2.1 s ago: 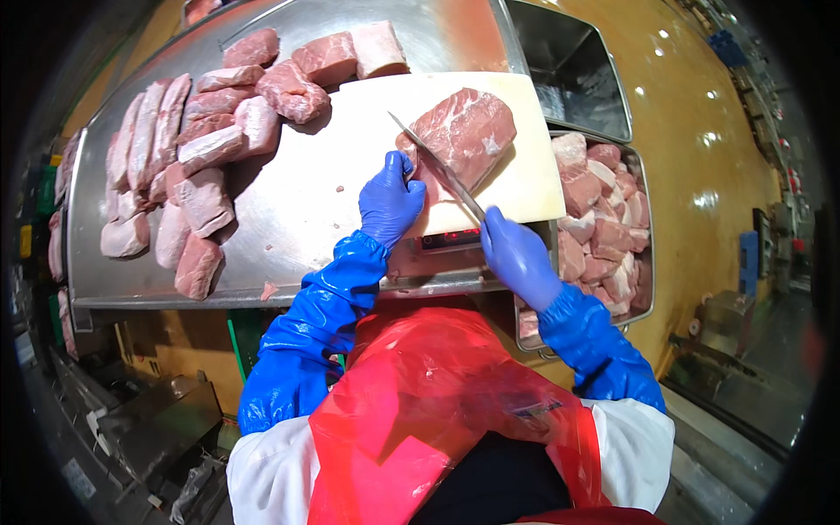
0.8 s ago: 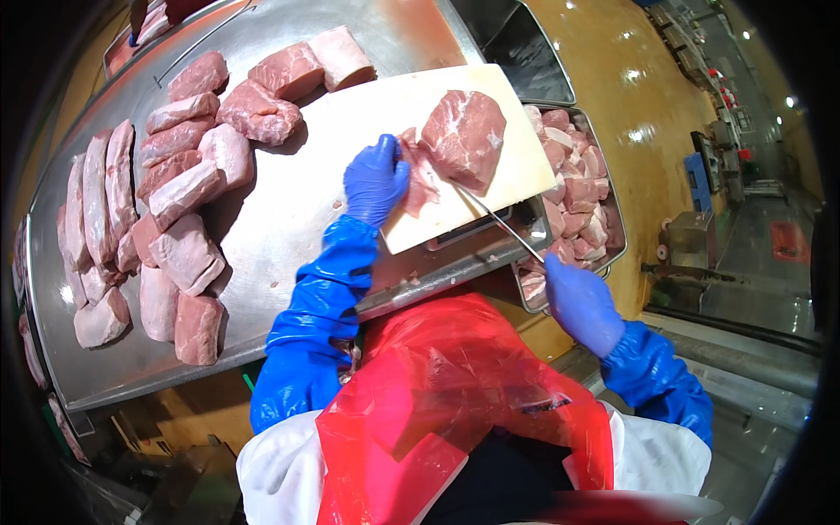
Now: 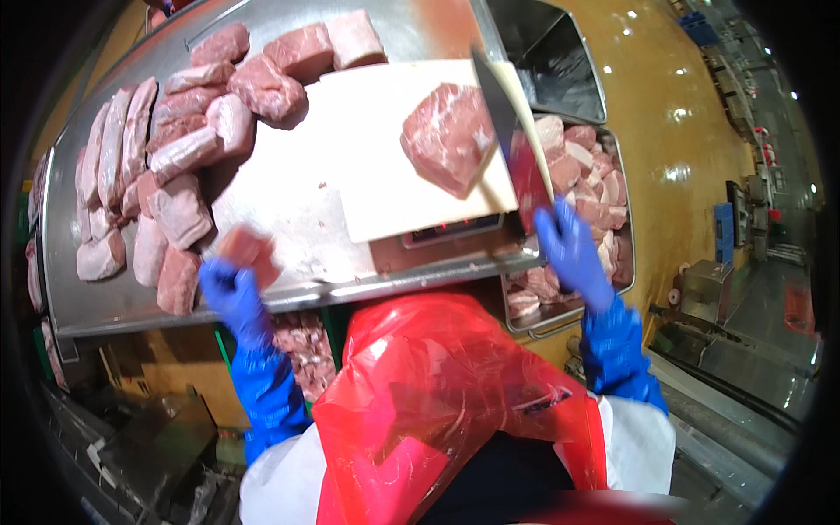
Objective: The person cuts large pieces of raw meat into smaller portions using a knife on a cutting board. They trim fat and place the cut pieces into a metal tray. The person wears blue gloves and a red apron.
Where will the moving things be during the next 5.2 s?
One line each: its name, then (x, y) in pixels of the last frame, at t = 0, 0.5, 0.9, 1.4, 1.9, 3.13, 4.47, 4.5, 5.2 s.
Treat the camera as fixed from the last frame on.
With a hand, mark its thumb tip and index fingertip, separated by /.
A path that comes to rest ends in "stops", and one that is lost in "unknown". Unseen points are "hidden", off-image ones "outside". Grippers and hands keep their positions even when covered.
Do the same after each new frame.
large black-handled knife: (517, 155) (466, 96) (427, 147) (530, 175) (458, 220) (524, 204) (527, 115) (523, 98) (634, 165)
broad marbled pork chunk: (449, 136) (427, 142) (452, 146) (451, 149) (452, 149) (421, 128) (421, 128) (421, 128) (579, 183)
narrow pink meat trimming: hidden hidden hidden hidden (421, 198) (376, 178) (271, 338) (271, 345) hidden
left hand: (248, 264)/(238, 265) (397, 134)/(383, 113) (376, 229)/(376, 224) (437, 209)/(434, 189) (419, 206)/(412, 194) (366, 191)/(354, 182) (262, 325)/(254, 316) (260, 330)/(254, 325) (545, 201)/(541, 179)
right hand: (536, 213)/(539, 217) (467, 108)/(463, 110) (459, 210)/(462, 200) (541, 238)/(541, 231) (493, 269)/(496, 262) (573, 227)/(569, 217) (525, 143)/(517, 145) (522, 112)/(514, 114) (611, 180)/(610, 180)

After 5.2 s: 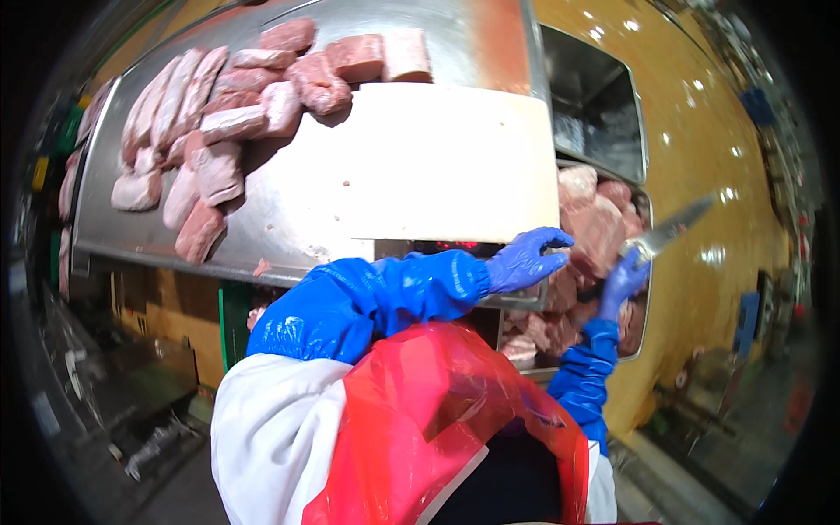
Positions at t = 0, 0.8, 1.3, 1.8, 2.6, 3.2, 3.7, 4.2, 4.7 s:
large black-handled knife: (660, 235) (562, 197) (565, 187) (523, 112) (517, 178) (481, 177) (487, 253) (428, 188) (426, 203)
rectangular fat-backed pork loin piece: (234, 123) (298, 120) (453, 161) (453, 161) (437, 178) (464, 163) stops
thin sliver of meat trimming: hidden hidden hidden hidden hidden hidden hidden (419, 185) (400, 184)
left hand: (555, 246)/(557, 225) (288, 124)/(307, 118) (374, 144)/(369, 126) (359, 196)/(347, 169) (405, 109)/(404, 97) (373, 164)/(377, 156) (392, 217)/(390, 203) (417, 198)/(409, 196) (385, 183)/(378, 182)
right hand: (634, 245)/(634, 246) (547, 222)/(550, 216) (554, 206)/(547, 197) (523, 110)/(516, 113) (510, 196)/(503, 193) (484, 224)/(485, 217) (528, 304)/(519, 260) (467, 267)/(459, 218) (449, 279)/(445, 219)

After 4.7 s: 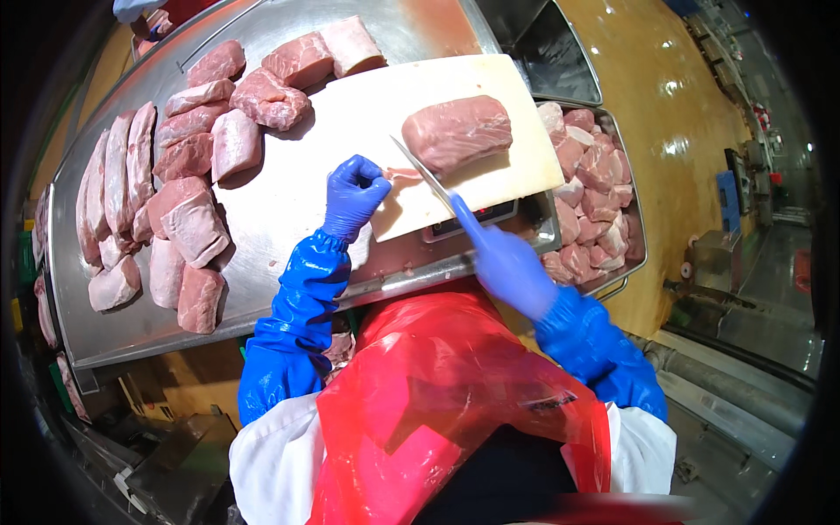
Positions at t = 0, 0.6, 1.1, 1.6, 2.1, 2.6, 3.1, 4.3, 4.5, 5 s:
large black-handled knife: (436, 185) (503, 96) (525, 112) (479, 160) (472, 156) (459, 142) (479, 144) (488, 131) (453, 141) (528, 108)
rectangular fat-backed pork loin piece: (457, 134) (452, 141) (417, 147) (442, 159) (432, 173) (433, 178) (433, 169) stops
left hand: (384, 178)/(377, 179) (390, 255)/(367, 215) (417, 123)/(410, 94) (455, 155)/(455, 121) (445, 173)/(456, 154) (447, 187)/(454, 163) (447, 176)/(440, 150) (409, 94)/(477, 86) (353, 131)/(425, 110) (313, 301)/(294, 288)
right hand: (480, 250)/(461, 195) (500, 95)/(503, 75) (516, 144)/(530, 113) (485, 224)/(502, 169) (488, 209)/(495, 161) (491, 191)/(475, 149) (496, 187)/(494, 138) (516, 168)/(496, 119) (487, 182)/(462, 131) (524, 115)/(517, 109)

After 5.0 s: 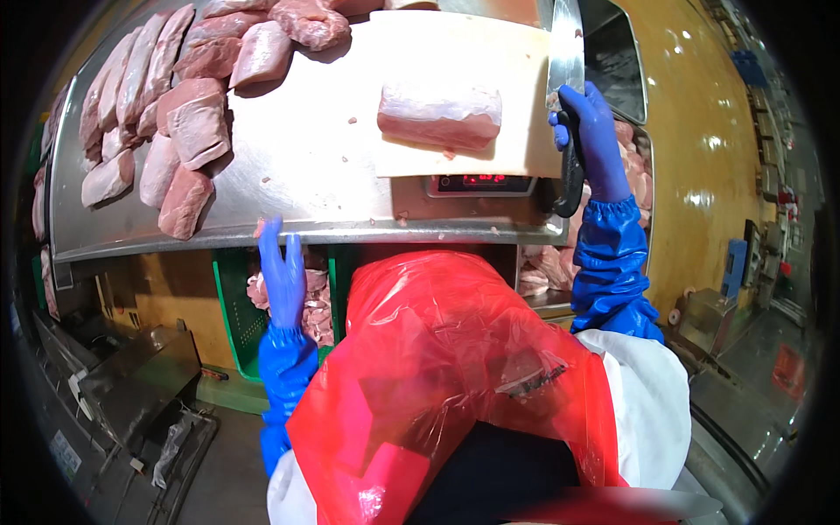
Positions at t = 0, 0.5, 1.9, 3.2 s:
large black-handled knife: (566, 81) (522, 54) (597, 286) (528, 86)
rectangular fat-backed pork loin piece: (440, 115) (471, 72) hidden hidden
lumpy pink pork chunk: (310, 21) (310, 21) (310, 21) (407, 105)
left hand: (290, 232)/(274, 215) (380, 57)/(391, 41) (577, 221)/(578, 212) (410, 123)/(455, 102)
right hand: (560, 87)/(554, 80) (519, 60)/(501, 57) (586, 285)/(581, 283) (523, 98)/(522, 104)

